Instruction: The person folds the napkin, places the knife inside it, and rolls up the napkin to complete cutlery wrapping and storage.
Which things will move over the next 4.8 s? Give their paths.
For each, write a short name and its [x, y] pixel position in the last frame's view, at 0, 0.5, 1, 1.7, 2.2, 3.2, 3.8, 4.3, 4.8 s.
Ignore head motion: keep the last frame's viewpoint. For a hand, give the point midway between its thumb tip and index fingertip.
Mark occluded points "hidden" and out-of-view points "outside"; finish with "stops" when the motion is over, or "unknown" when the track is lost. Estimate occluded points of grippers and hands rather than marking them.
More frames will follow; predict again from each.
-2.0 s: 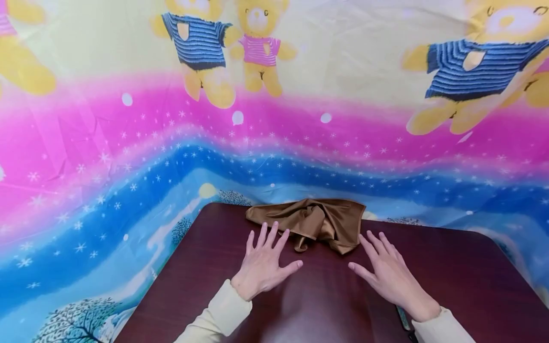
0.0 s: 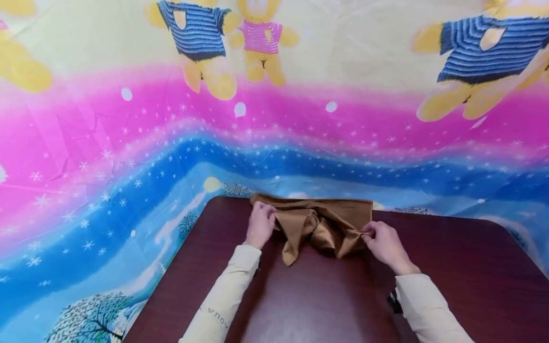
brown satin napkin: [317, 225] [313, 239] [313, 241] [311, 240] [309, 242] [304, 261] [306, 268] [310, 271] [312, 273]
left hand: [277, 213] [239, 220] [241, 271] [240, 250] [255, 257] [231, 270] [252, 285] [252, 293] [261, 281]
right hand: [367, 235] [385, 244] [329, 270] [337, 262] [361, 251] [382, 320] [369, 296] [371, 306] unknown

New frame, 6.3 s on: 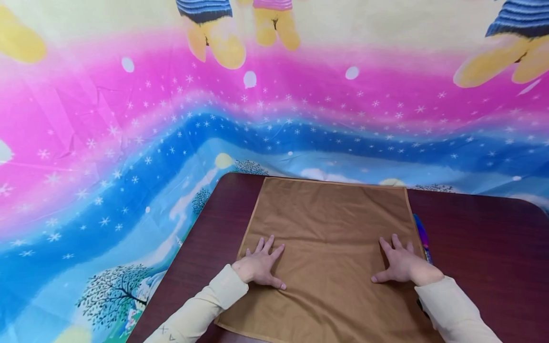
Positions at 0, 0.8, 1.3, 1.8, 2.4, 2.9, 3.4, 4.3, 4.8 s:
left hand: [287, 268] [273, 277] [230, 317] [223, 324] [222, 324] [226, 312] [235, 309] [241, 299] [253, 287]
right hand: [380, 259] [367, 237] [369, 238] unknown

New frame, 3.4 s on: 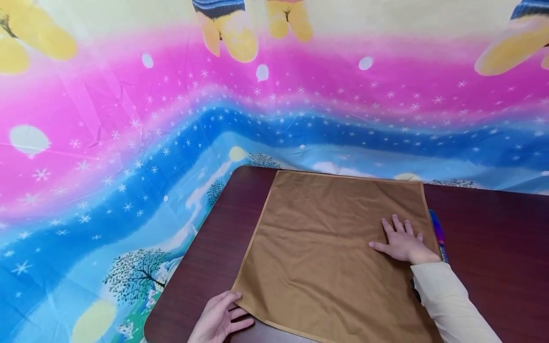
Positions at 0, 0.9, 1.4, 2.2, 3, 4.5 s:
brown satin napkin: [341, 248] [341, 247] [341, 248] [343, 249] [347, 248] [362, 247]
left hand: [246, 295] [251, 286] [263, 275] [282, 254] [310, 241] [356, 222]

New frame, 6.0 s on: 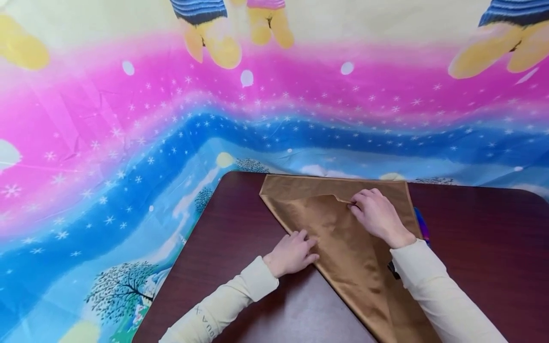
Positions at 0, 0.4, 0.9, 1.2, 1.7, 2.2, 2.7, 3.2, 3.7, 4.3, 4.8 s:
brown satin napkin: [353, 240] [354, 236] [357, 233] [360, 230] [364, 229] [368, 227] stops
left hand: [321, 251] [320, 254] [325, 248] [328, 245] [334, 241] [337, 240] stops
right hand: [354, 207] [360, 197] [373, 184] [379, 179] [391, 176] [400, 172] [408, 176] [398, 195] [403, 196] [394, 206] [382, 211]

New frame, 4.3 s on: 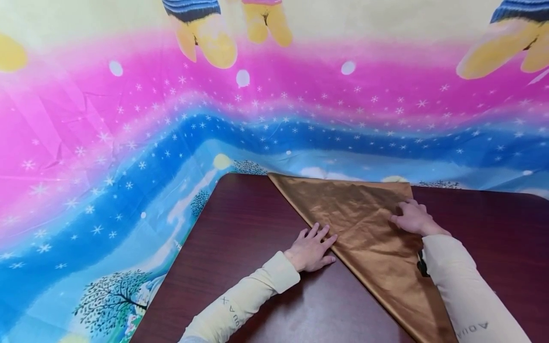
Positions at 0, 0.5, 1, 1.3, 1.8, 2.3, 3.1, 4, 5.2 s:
brown satin napkin: [371, 233] [370, 234] [370, 235] [369, 234] [368, 235] [366, 236] [361, 240] [338, 259] [345, 262]
iridescent table knife: [424, 246] [424, 246] [424, 246] [424, 246] [424, 246] [424, 246] [424, 246] [424, 246] [435, 253]
right hand: [397, 211] [384, 217] [385, 218] [385, 229] [379, 267] unknown

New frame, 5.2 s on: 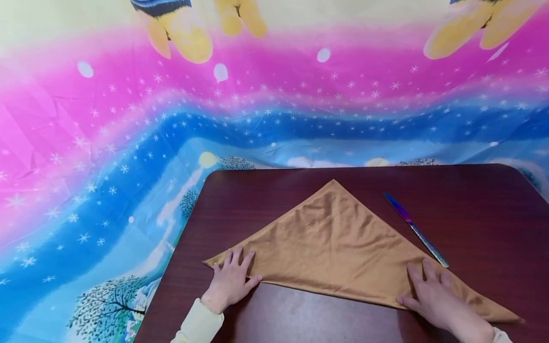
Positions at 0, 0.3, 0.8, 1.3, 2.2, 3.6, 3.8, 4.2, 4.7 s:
left hand: [260, 264] [262, 264] [261, 265] [260, 264] [234, 269] [217, 269] [229, 269] [245, 273] [247, 274]
right hand: [408, 283] [411, 277] [412, 276] [414, 278] [453, 301] [459, 287] [455, 262] [432, 241] [428, 239]

